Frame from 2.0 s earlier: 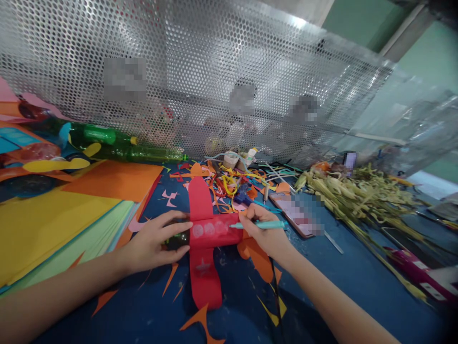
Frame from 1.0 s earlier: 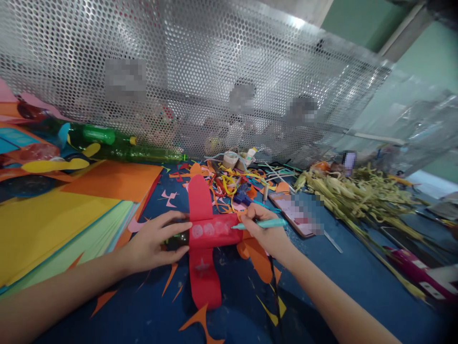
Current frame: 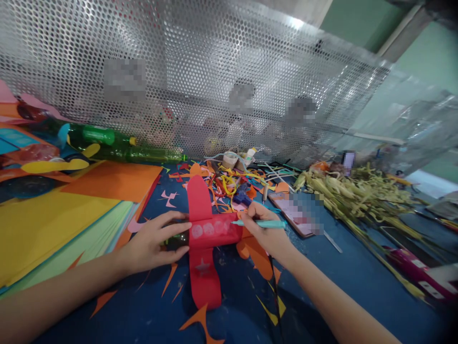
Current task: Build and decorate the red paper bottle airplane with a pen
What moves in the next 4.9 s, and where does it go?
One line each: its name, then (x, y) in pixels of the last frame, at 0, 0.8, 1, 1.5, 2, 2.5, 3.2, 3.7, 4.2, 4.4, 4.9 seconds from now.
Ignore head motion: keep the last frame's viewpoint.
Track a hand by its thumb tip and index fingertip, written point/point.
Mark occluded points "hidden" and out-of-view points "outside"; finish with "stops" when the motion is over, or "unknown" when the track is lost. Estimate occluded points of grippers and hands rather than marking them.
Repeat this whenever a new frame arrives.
red paper bottle airplane: (211, 230) (211, 230) (211, 230) (211, 231) (211, 231) (211, 230) (208, 217) (209, 221) (208, 221) (208, 219) (203, 200)
light blue pen: (260, 224) (258, 229) (259, 227) (258, 228) (260, 229) (257, 231) (272, 209) (274, 214) (275, 215) (279, 216) (283, 213)
left hand: (182, 242)/(192, 227) (182, 243)/(193, 227) (182, 242)/(193, 226) (182, 242)/(193, 227) (182, 243)/(193, 227) (182, 243)/(192, 227) (184, 230)/(187, 209) (179, 225)/(181, 207) (187, 233)/(184, 208) (186, 233)/(183, 209) (180, 210)/(183, 208)
right hand: (241, 215)/(254, 223) (240, 221)/(251, 228) (240, 218)/(253, 228) (240, 218)/(251, 226) (242, 219)/(253, 227) (240, 219)/(252, 229) (262, 194)/(262, 199) (260, 194)/(256, 198) (260, 197)/(255, 200) (263, 196)/(259, 198) (271, 193)/(266, 193)

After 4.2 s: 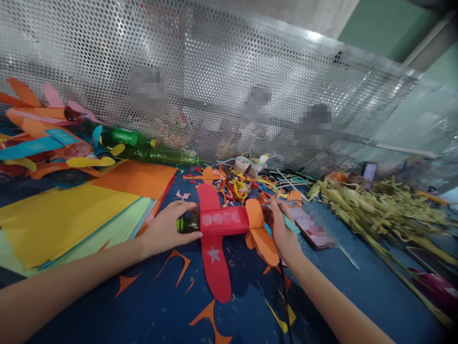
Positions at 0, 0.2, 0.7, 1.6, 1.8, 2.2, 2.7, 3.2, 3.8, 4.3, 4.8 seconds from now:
red paper bottle airplane: (220, 222) (220, 220) (217, 202) (242, 197) (240, 202) (231, 222) (228, 204) (229, 215) (228, 205) (232, 207) (233, 207)
light blue pen: (288, 222) (292, 223) (296, 221) hidden hidden hidden (292, 212) (262, 237) (234, 232) (230, 234) (226, 234)
left hand: (199, 231)/(197, 208) (199, 231)/(197, 209) (195, 208)/(197, 208) (203, 229)/(204, 217) (189, 200)/(198, 201) (187, 195)/(197, 193) (189, 207)/(188, 191) (201, 221)/(203, 204) (199, 213)/(200, 199) (199, 224)/(202, 203) unknown
right hand: (272, 203)/(267, 206) (276, 202)/(272, 204) (284, 200)/(279, 199) (252, 222)/(237, 218) (260, 222)/(243, 214) (257, 224)/(247, 216) (275, 203)/(284, 200) (246, 229)/(238, 216) (220, 218)/(221, 224) (216, 221)/(224, 229) (212, 224)/(220, 231)

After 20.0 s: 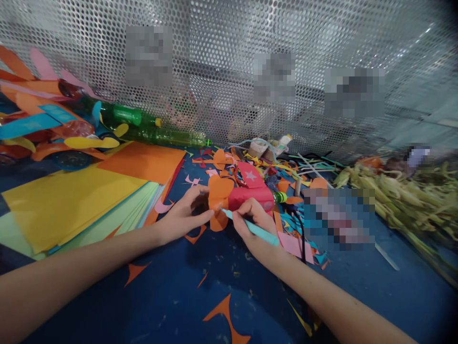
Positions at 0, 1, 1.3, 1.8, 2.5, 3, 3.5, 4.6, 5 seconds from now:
red paper bottle airplane: (250, 196) (251, 196) (251, 196) (249, 197) (250, 195) (250, 196) (251, 194) (248, 204) (249, 207)
light blue pen: (251, 227) (249, 228) (251, 227) (253, 227) (252, 225) (254, 226) (256, 222) (297, 262) (297, 247)
right hand: (233, 214)/(241, 221) (231, 216)/(240, 223) (234, 215)/(243, 223) (236, 214)/(245, 223) (235, 212)/(243, 220) (236, 211)/(245, 220) (242, 206)/(251, 217) (274, 244)/(268, 238) (276, 231)/(280, 241)

